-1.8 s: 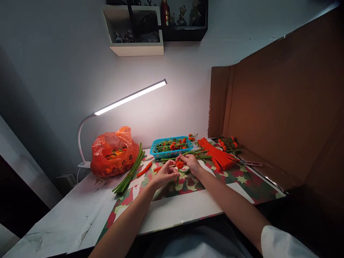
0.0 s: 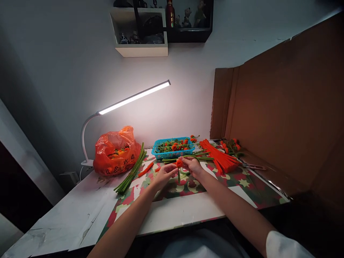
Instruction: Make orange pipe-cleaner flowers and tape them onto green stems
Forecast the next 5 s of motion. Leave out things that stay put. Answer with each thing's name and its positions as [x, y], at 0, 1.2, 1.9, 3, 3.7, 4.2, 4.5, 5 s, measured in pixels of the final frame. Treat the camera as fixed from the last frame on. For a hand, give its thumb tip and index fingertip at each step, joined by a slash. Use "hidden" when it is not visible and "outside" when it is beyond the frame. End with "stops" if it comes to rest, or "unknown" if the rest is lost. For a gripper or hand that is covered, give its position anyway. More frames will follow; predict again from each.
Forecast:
left hand: [179, 169]/[179, 170] [177, 166]/[174, 172] [176, 165]/[175, 170] [174, 165]/[173, 164] [174, 165]/[174, 160] [175, 165]/[175, 167] stops
right hand: [179, 157]/[179, 158] [179, 159]/[180, 162] [179, 159]/[178, 162] [176, 165]/[176, 163] [178, 159]/[179, 159] [177, 162]/[178, 162] [179, 160]/[179, 159] [179, 160]/[180, 160]

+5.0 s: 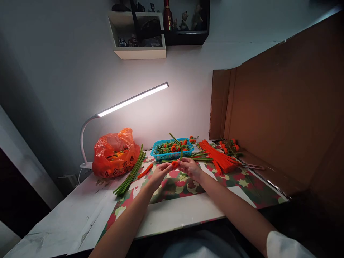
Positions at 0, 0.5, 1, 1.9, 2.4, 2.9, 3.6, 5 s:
right hand: [178, 161]/[179, 161] [178, 162]/[179, 162] [178, 160]/[181, 161] [178, 164]/[180, 163] [179, 160]/[181, 160] [177, 163]/[179, 162] [176, 166]/[174, 167] [176, 170]/[173, 162]

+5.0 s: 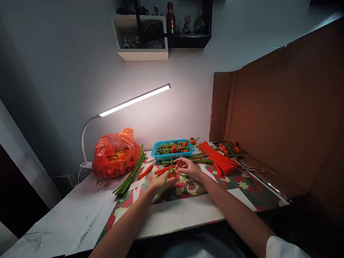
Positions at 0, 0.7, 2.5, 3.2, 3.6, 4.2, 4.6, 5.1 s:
right hand: [176, 171]/[174, 163] [173, 170]/[175, 173] [176, 176]/[175, 180] [176, 176]/[175, 180] [175, 176]/[174, 180] [176, 171]/[178, 176] stops

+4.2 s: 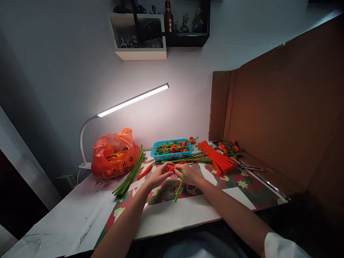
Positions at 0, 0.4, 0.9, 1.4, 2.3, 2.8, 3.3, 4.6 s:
orange pipe-cleaner flower with green stem: [173, 169] [174, 169] [175, 168] [174, 168] [174, 169] [177, 173] [182, 170] [176, 166]
left hand: [174, 173]/[175, 168] [174, 174]/[174, 169] [174, 168]/[175, 171] [174, 171]/[176, 168] [174, 174]/[174, 168] [176, 177]/[178, 172] [179, 176]/[177, 162] [174, 165]/[175, 164]
right hand: [176, 171]/[177, 176] [175, 170]/[177, 174] [177, 171]/[179, 175] [176, 171]/[178, 174] [174, 168]/[178, 172] [176, 173]/[180, 173] [180, 167]/[186, 172] [175, 166]/[178, 171]

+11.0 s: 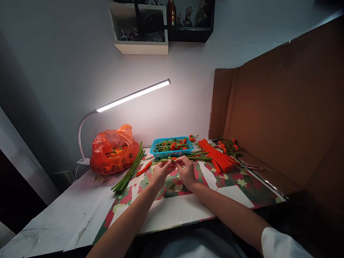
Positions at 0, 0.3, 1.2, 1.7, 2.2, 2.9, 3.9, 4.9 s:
left hand: [172, 161]/[172, 162] [172, 161]/[171, 162] [171, 162]/[168, 161] [172, 162]/[168, 162] stops

